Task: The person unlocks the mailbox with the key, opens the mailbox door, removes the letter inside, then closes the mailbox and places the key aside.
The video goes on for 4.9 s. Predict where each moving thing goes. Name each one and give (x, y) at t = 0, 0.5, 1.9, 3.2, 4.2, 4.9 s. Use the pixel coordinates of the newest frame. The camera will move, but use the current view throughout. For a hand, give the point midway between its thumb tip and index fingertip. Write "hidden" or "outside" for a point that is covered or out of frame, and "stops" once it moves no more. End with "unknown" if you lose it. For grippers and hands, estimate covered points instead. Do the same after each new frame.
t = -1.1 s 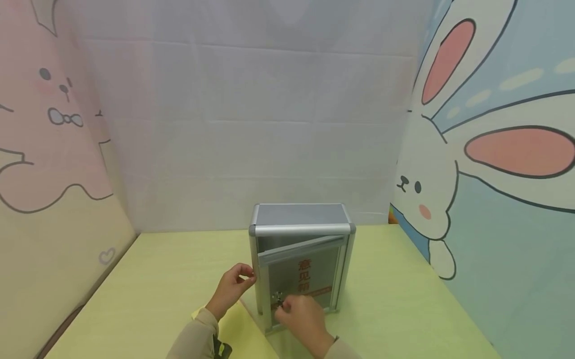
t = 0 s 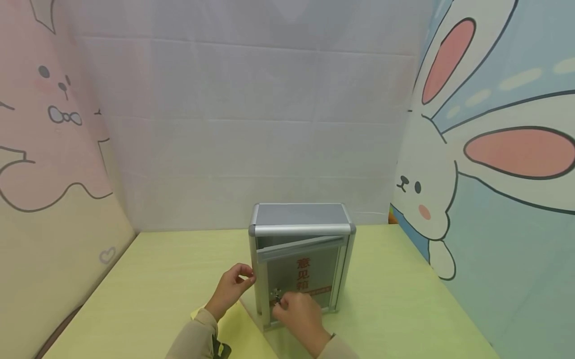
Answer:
key with black head: (279, 300) (277, 298) (276, 294) (276, 291) (275, 288) (275, 286)
right hand: (278, 313) (277, 310) (275, 306) (275, 304) (274, 302) (273, 300)

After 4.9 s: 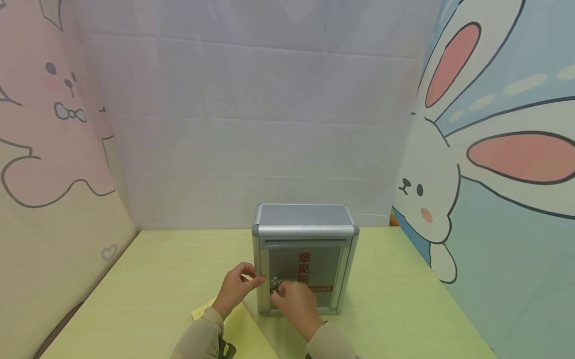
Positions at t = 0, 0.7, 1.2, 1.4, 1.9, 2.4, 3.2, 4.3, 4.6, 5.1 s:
right hand: (275, 299) (275, 298) (271, 289) (270, 289) (271, 290) stops

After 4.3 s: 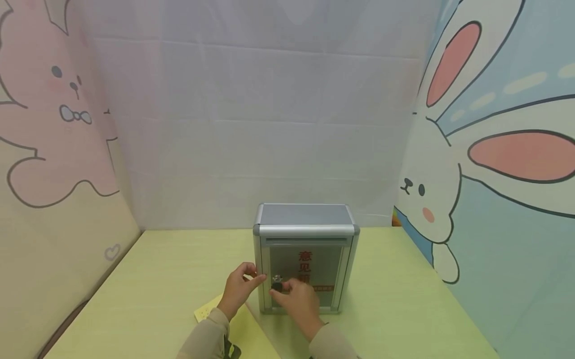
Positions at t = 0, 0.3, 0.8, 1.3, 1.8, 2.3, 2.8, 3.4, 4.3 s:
key with black head: (278, 285) (277, 285) (277, 287) (277, 289) (280, 291) (286, 304) (293, 315) (300, 326) hidden
right hand: (274, 291) (274, 292) (274, 293) (275, 295) (279, 297) (283, 309) (292, 319) (300, 334) unknown

